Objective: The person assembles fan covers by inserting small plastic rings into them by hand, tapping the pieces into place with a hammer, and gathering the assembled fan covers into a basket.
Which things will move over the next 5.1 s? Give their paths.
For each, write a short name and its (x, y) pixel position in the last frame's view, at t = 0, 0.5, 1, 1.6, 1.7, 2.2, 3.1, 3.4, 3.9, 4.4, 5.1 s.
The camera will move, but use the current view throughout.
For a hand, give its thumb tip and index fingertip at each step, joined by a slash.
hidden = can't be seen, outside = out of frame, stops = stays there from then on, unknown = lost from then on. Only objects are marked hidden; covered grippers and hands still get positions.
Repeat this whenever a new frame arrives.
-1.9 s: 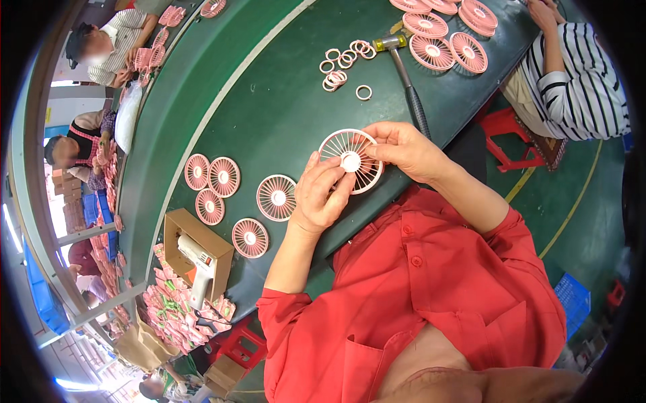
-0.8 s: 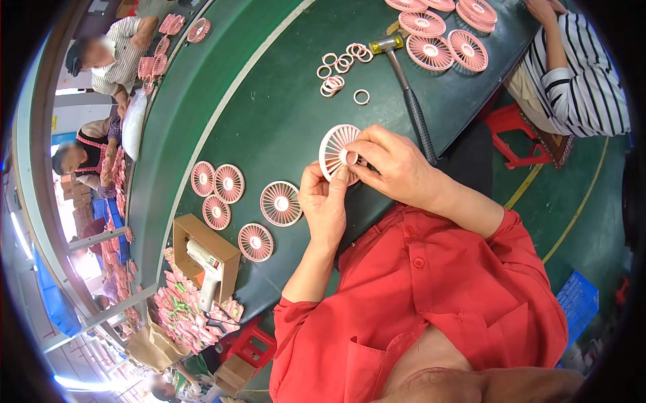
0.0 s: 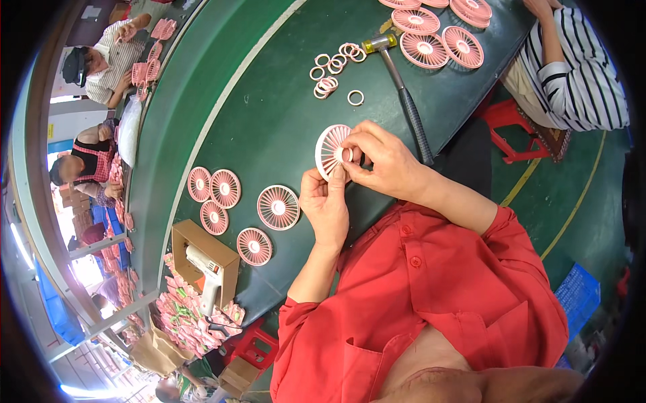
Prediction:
pink round fan cover: (337, 153) (339, 154) (336, 151) (335, 154) (335, 155) (340, 150) (345, 166) (342, 172) (243, 155) hidden hidden
small pink plastic ring: (355, 98) (355, 98) (355, 98) (355, 98) (355, 98) (355, 98) (355, 98) (355, 98) hidden hidden (441, 64)
left hand: (334, 169)/(333, 168) (326, 167)/(329, 164) (334, 169)/(328, 156) (337, 174)/(330, 166) (338, 175)/(331, 167) (330, 160)/(328, 164) (332, 173)/(324, 173) (335, 178)/(325, 179) (251, 166)/(243, 161) outside (389, 11)/(388, 11)
right hand: (346, 162)/(347, 148) (348, 161)/(344, 145) (346, 161)/(342, 146) (344, 163)/(337, 149) (344, 164)/(337, 149) (347, 162)/(340, 146) (341, 170)/(356, 150) (338, 173)/(350, 155) (351, 107)/(354, 98) (380, 136)/(379, 117) (435, 78)/(431, 59)

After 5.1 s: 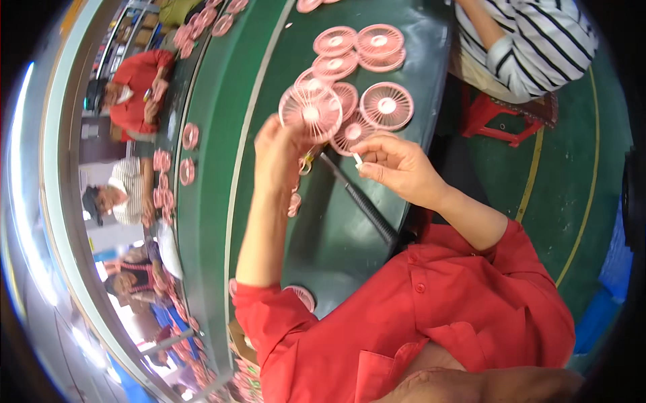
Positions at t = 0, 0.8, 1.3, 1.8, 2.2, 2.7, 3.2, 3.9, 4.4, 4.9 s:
small pink plastic ring: (357, 159) (311, 268) (315, 264) (310, 264) (319, 260) hidden hidden hidden hidden hidden
pink round fan cover: (311, 113) (302, 274) (306, 272) (300, 274) (304, 268) (248, 254) stops
yellow-headed hammer with black grip: (352, 189) (352, 189) (352, 189) (352, 189) (352, 189) (334, 170) (296, 229) (274, 213) (258, 257) (308, 289)
left hand: (300, 120)/(301, 118) (309, 265)/(316, 252) (309, 262)/(320, 251) (315, 266)/(317, 254) (312, 257)/(310, 260) (294, 260)/(265, 250) (314, 285)/(283, 281) (308, 277)/(282, 271) (329, 295)/(300, 291) (332, 290)/(277, 301)
right hand: (360, 173)/(349, 154) (321, 269)/(311, 263) (323, 265)/(315, 256) (323, 267)/(312, 260) (331, 244)/(318, 229) (342, 182)/(339, 167) (301, 232)/(303, 220) (278, 217)/(285, 205) (263, 262)/(272, 249) (312, 291)/(315, 283)

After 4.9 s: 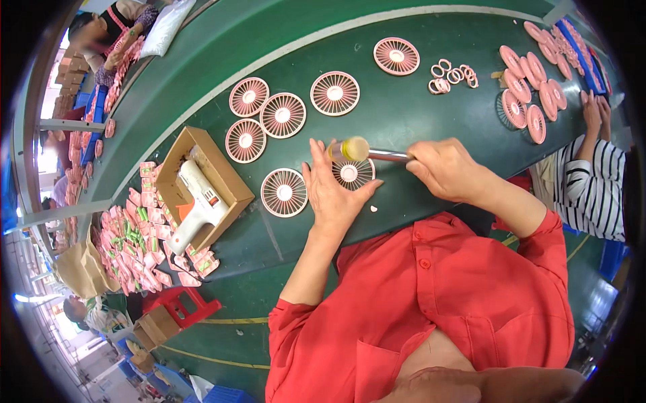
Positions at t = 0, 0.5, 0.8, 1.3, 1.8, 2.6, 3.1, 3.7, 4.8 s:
yellow-headed hammer with black grip: (404, 157) (391, 169) (320, 105) (323, 99) (330, 121) (275, 88) (265, 131) (303, 161) (521, 133)
pink round fan cover: (351, 171) (349, 172) (352, 180) (352, 180) (352, 180) (352, 180) (352, 180) (352, 180) (344, 186)
left hand: (376, 183)/(316, 140) (373, 185)/(313, 144) (308, 177)/(272, 164) (314, 190)/(280, 174) (314, 195)/(273, 176) (306, 184)/(272, 163) (312, 197)/(263, 183) (317, 197)/(249, 190) (394, 202)/(402, 170)
right hand: (409, 163)/(417, 159) (397, 171)/(410, 165) (325, 109)/(339, 105) (330, 105)/(344, 102) (339, 126)/(352, 120) (278, 93)/(294, 89) (273, 136)/(287, 125) (314, 165)/(326, 153) (516, 144)/(508, 153)

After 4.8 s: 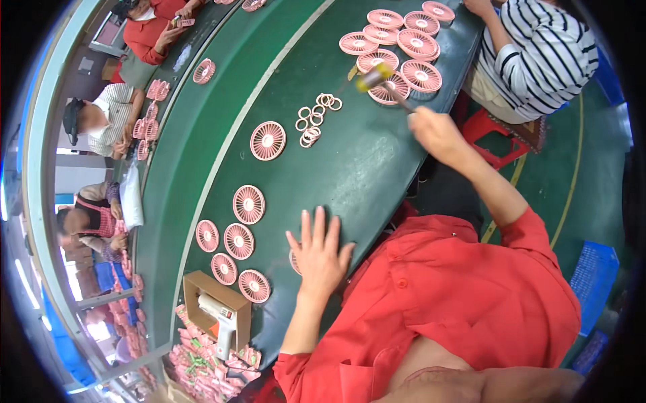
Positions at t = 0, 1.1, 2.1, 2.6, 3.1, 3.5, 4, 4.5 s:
yellow-headed hammer with black grip: (405, 105) (440, 119) (442, 95) (450, 113) (418, 116) (441, 95) (442, 102) (410, 117)
pink round fan cover: (389, 89) (383, 99) (299, 169) (288, 182) stops
pink round fan cover: (421, 76) (421, 76) (421, 76) (402, 106) (388, 114) (344, 127) (283, 170) (283, 170)
pink round fan cover: (378, 61) (378, 61) (378, 61) (378, 61) (378, 61) (378, 61) (373, 65) (357, 122)
pink round fan cover: (298, 261) (279, 246) stops
left hand: (349, 245)/(335, 219) (385, 126)/(370, 119) (353, 150)/(331, 122) (410, 118)/(391, 95) (402, 138)/(357, 97) (351, 135)/(315, 108) (371, 89)/(366, 76) (380, 130)/(331, 97)
right hand: (411, 118)/(415, 128) (446, 127)/(447, 130) (445, 106)/(446, 112) (453, 118)/(458, 125) (424, 125)/(436, 123) (449, 107)/(454, 111) (449, 112)/(452, 120) (417, 123)/(424, 123)

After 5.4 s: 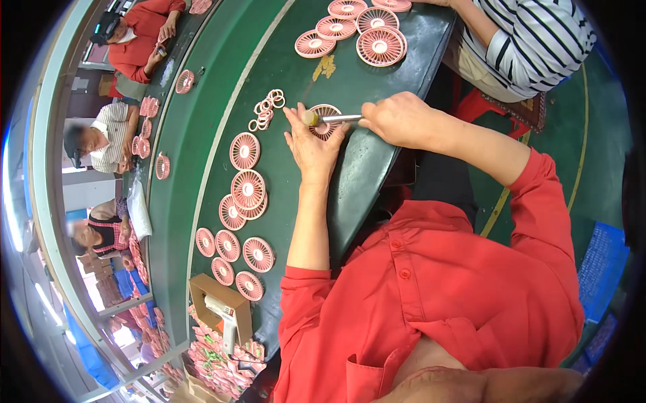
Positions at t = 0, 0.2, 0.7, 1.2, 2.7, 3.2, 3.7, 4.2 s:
yellow-headed hammer with black grip: (356, 118) (359, 119) (357, 123) (430, 68) (388, 112) (427, 58) (427, 87) (398, 93)
pink round fan cover: (323, 123) (325, 122) (325, 123) (263, 174) (258, 192) stops
pink round fan cover: (380, 46) (380, 46) (380, 46) (380, 46) (348, 112) (234, 168) stops
pink round fan cover: (395, 44) (395, 44) (395, 44) (395, 44) (395, 44) (395, 44) (373, 83) (361, 95)
left hand: (349, 129)/(283, 109) (350, 126)/(283, 105) (349, 127)/(289, 105) (281, 163)/(247, 147) (368, 133)/(314, 98) (389, 100)/(338, 57) (385, 102)/(343, 61) (379, 124)/(334, 78)
right hand: (365, 125)/(376, 116) (365, 126)/(378, 118) (363, 128)/(375, 119) (431, 80)/(440, 88) (396, 121)/(410, 115) (436, 73)/(439, 85) (434, 96)/(442, 99) (408, 102)/(422, 99)

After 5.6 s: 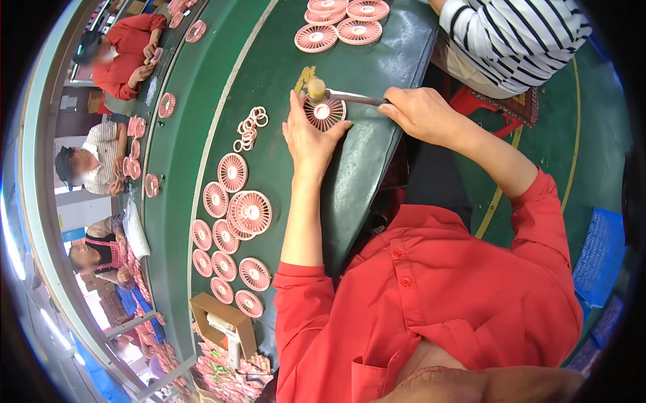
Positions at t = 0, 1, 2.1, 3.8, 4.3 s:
yellow-headed hammer with black grip: (370, 101) (391, 84) (373, 100) (376, 97) (373, 103)
pink round fan cover: (323, 111) hidden (214, 238) stops
pink round fan cover: (316, 37) (316, 37) (331, 99) (240, 257) (240, 257)
pink round fan cover: (359, 30) (359, 30) (359, 30) (331, 110) (333, 110)
left hand: (349, 125)/(292, 91) (257, 179)/(205, 164) (352, 116)/(307, 84) (352, 122)/(304, 97) (351, 121)/(306, 96)
right hand: (381, 110)/(396, 105) (402, 98)/(411, 105) (379, 107)/(395, 102) (382, 103)/(399, 103) (381, 114)/(398, 109)

